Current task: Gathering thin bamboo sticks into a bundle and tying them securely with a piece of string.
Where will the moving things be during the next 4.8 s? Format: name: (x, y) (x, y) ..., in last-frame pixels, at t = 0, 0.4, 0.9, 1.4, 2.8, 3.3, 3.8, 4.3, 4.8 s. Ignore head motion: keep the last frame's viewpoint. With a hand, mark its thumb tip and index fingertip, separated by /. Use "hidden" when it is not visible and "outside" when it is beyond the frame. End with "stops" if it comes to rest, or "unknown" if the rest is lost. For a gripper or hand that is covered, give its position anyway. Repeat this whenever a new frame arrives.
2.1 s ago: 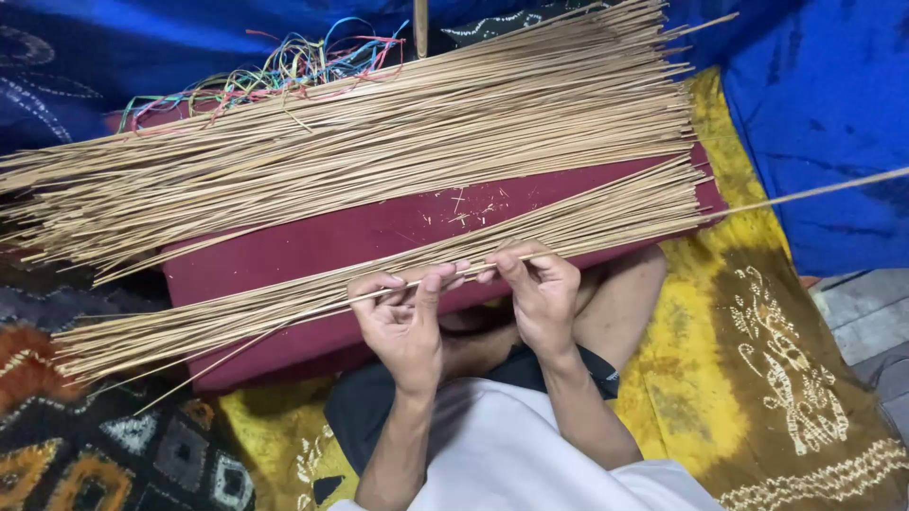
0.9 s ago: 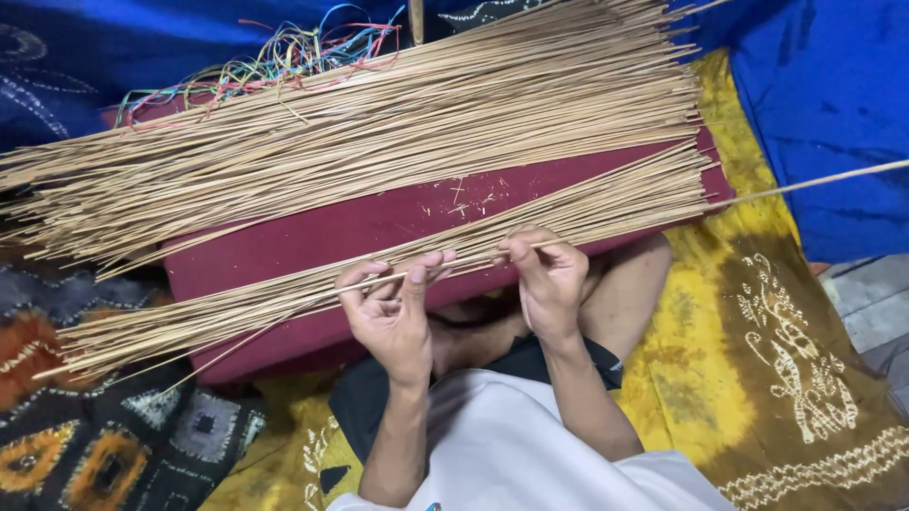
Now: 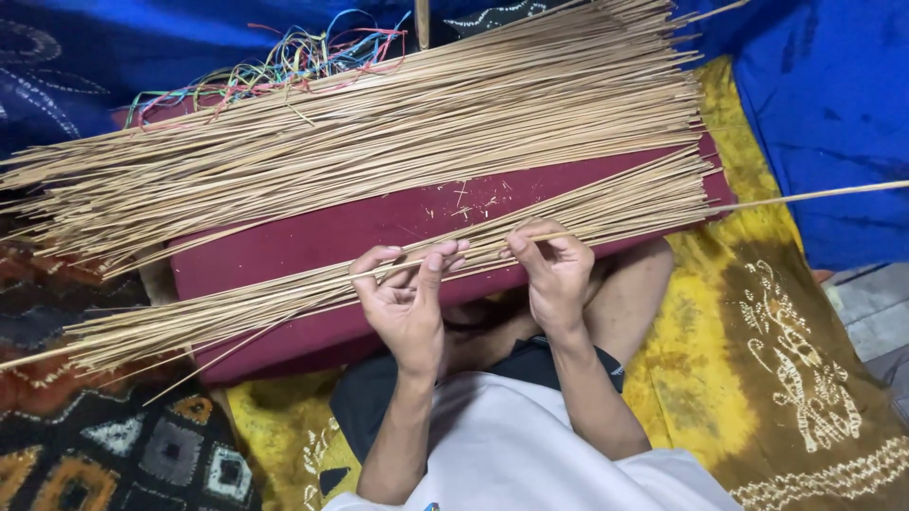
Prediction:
single thin bamboo stick: (462, 254) (442, 261) (397, 287) (406, 275) (365, 282) (342, 284) (330, 294) (297, 294) (267, 302)
left hand: (437, 253)/(397, 251) (432, 257)/(396, 258) (454, 264)/(425, 272) (442, 261)/(406, 267) (429, 260)/(400, 266) (431, 263)/(403, 269) (433, 266)/(410, 272) (436, 261)/(406, 265) (434, 261)/(403, 267)
right hand: (508, 237)/(507, 247) (514, 247)/(510, 252) (498, 251)/(500, 266) (509, 246)/(495, 255) (516, 247)/(502, 251) (488, 266)/(482, 260) (514, 254)/(504, 259) (532, 238)/(515, 248) (520, 243)/(513, 252)

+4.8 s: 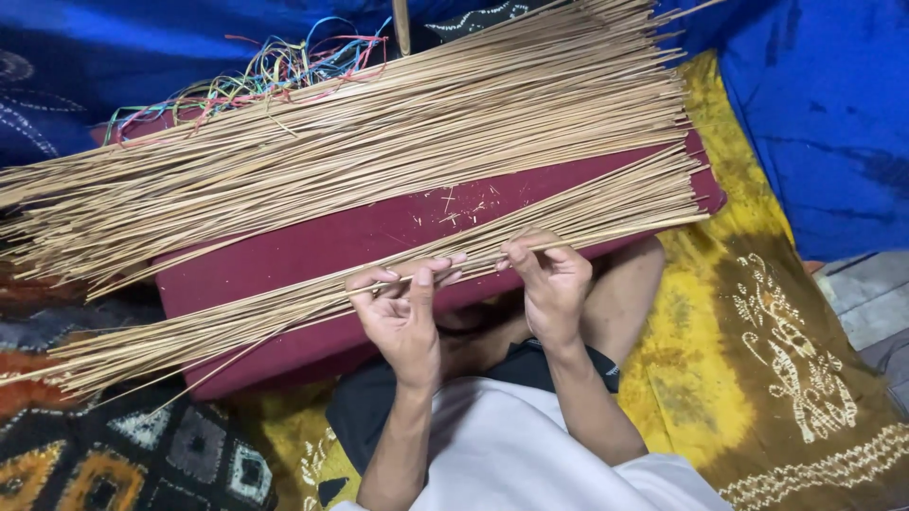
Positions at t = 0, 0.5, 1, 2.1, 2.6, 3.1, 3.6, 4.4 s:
single thin bamboo stick: (259, 312) (229, 319) (198, 323) (166, 333) (348, 267) (404, 226) hidden hidden
left hand: (423, 266)/(393, 273) (427, 269)/(401, 275) (421, 264)/(397, 274) (437, 272)/(422, 276) (346, 270)/(371, 269) (270, 305)/(278, 311) (389, 292)/(362, 236) (294, 214)/(286, 199)
right hand: (510, 245)/(503, 253) (509, 255)/(498, 263) (508, 252)/(497, 258) (533, 262)/(532, 269) (624, 199)/(635, 181) (692, 164)/(706, 146) (535, 214)/(536, 192) (425, 160)/(423, 152)

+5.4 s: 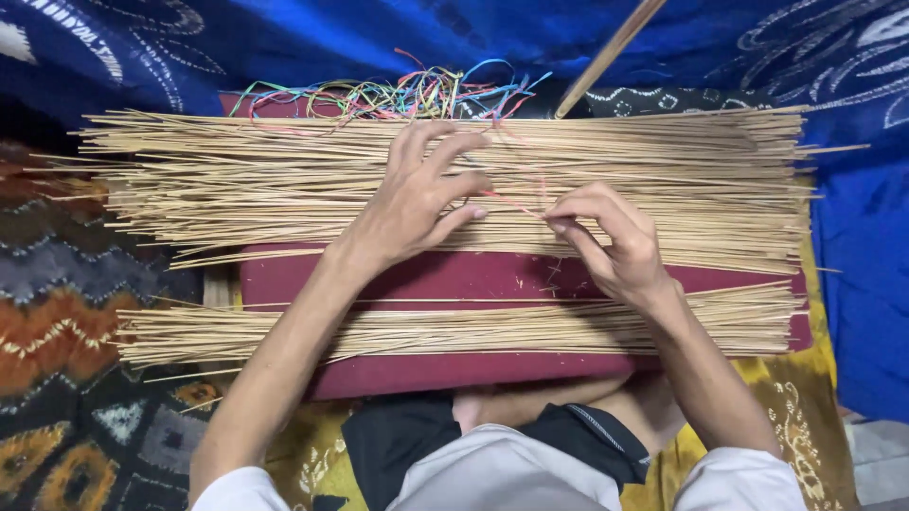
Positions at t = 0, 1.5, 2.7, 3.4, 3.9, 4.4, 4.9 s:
small bundle of bamboo sticks: (462, 331) (471, 323) (465, 324) (491, 324) (431, 308) (426, 307) (433, 309)
red plastic string: (518, 206) (713, 322) (675, 319) (697, 327) outside (908, 259) (693, 294)
left hand: (486, 209)/(486, 186) (557, 369)/(574, 297) (543, 373)/(548, 331) (553, 364)/(552, 341) (501, 329)/(497, 307) (489, 334)/(487, 311) (505, 335)/(513, 317)
right hand: (554, 223)/(549, 213) (681, 365)/(723, 357) (677, 340)/(694, 331) (699, 371)/(726, 347) outside (899, 280)/(872, 296) (706, 325)/(725, 310)

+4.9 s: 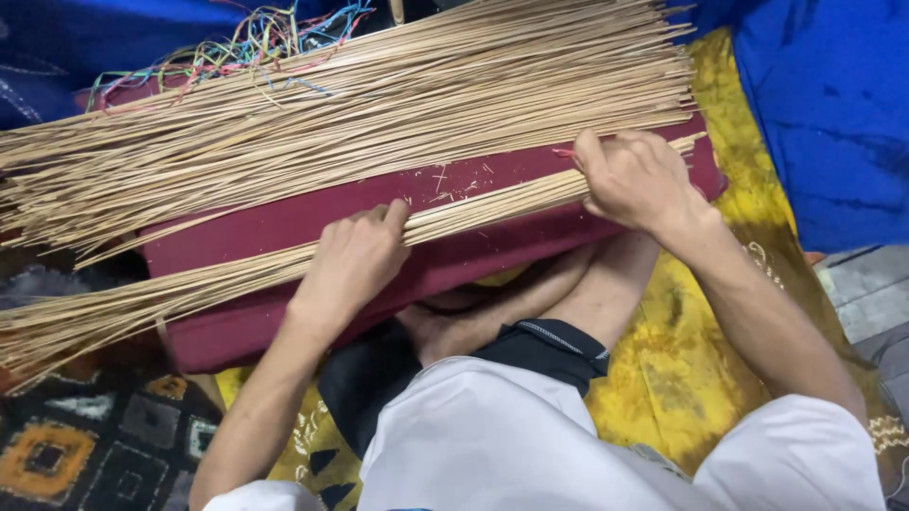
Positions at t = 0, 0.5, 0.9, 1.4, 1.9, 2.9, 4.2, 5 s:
small bundle of bamboo sticks: (341, 250) (312, 268) (313, 276) (317, 277) (308, 278) (307, 269) (330, 265) (337, 262)
red plastic string: (568, 153) (567, 169) (659, 157) (669, 169) (586, 184) (585, 189) (787, 198) (690, 210)
left hand: (394, 246)/(393, 225) (477, 230)/(478, 216) (525, 231)/(518, 225) (540, 253)/(530, 235) (553, 237)/(548, 222) (569, 247)/(545, 222) (585, 240)/(564, 226) (619, 198)/(564, 233)
right hand: (591, 180)/(597, 157) (575, 205)/(592, 183) (695, 169)/(641, 148) (745, 176)/(670, 160) (607, 207)/(618, 199) (614, 221)/(620, 193) (847, 142)/(810, 155) (673, 189)/(679, 137)

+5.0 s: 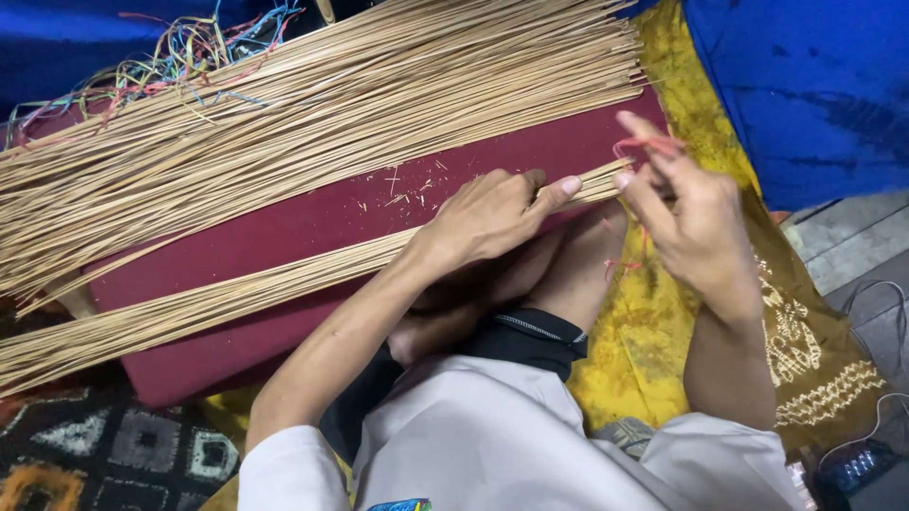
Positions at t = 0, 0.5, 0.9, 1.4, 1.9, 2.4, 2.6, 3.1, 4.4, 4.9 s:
red plastic string: (643, 192) (595, 212) (584, 221) (559, 228) (553, 229) (547, 230) (554, 238) (543, 249) (543, 249) (538, 240)
left hand: (570, 186)/(523, 225) (573, 192)/(546, 224) (574, 196)/(540, 217) (546, 187)/(533, 225) (569, 192)/(534, 231) (550, 181)/(530, 211) (552, 201)/(526, 216) (540, 211)/(521, 220) (547, 204)/(517, 225) (542, 184)/(520, 209)
right hand: (625, 172)/(627, 117) (583, 219)/(599, 140) (568, 218)/(598, 209) (546, 228)/(592, 221) (553, 213)/(550, 208) (635, 198)/(636, 206) (770, 149)/(674, 99) (658, 151)/(550, 168) (698, 148)/(608, 75) (537, 248)/(527, 264)

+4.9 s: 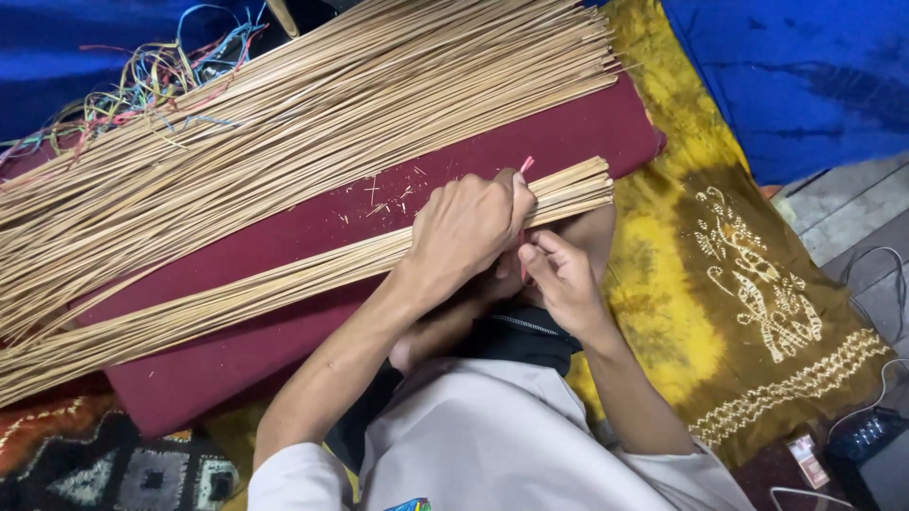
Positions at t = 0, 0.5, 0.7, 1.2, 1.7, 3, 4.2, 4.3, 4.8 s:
small bundle of bamboo sticks: (267, 287) (276, 284) (276, 283) (289, 292) (283, 290) (272, 302) (274, 300) (275, 301) (265, 285)
red plastic string: (521, 238) (530, 201) (525, 195) (538, 192) (525, 210) (520, 250) (514, 256) (515, 257) (488, 224)
left hand: (519, 183)/(501, 209) (545, 191)/(519, 225) (527, 175)/(515, 219) (544, 208)/(530, 224) (519, 190)/(508, 206) (517, 213)/(503, 240) (513, 219)/(498, 232) (516, 226)/(500, 236) (468, 177)/(472, 204)
right hand: (521, 247)/(513, 263) (533, 219)/(522, 257) (529, 218)/(518, 253) (558, 218)/(544, 237) (538, 224)/(558, 245) (549, 193)/(541, 196) (512, 181)/(507, 193) (522, 153)/(516, 169) (519, 287)/(503, 288)

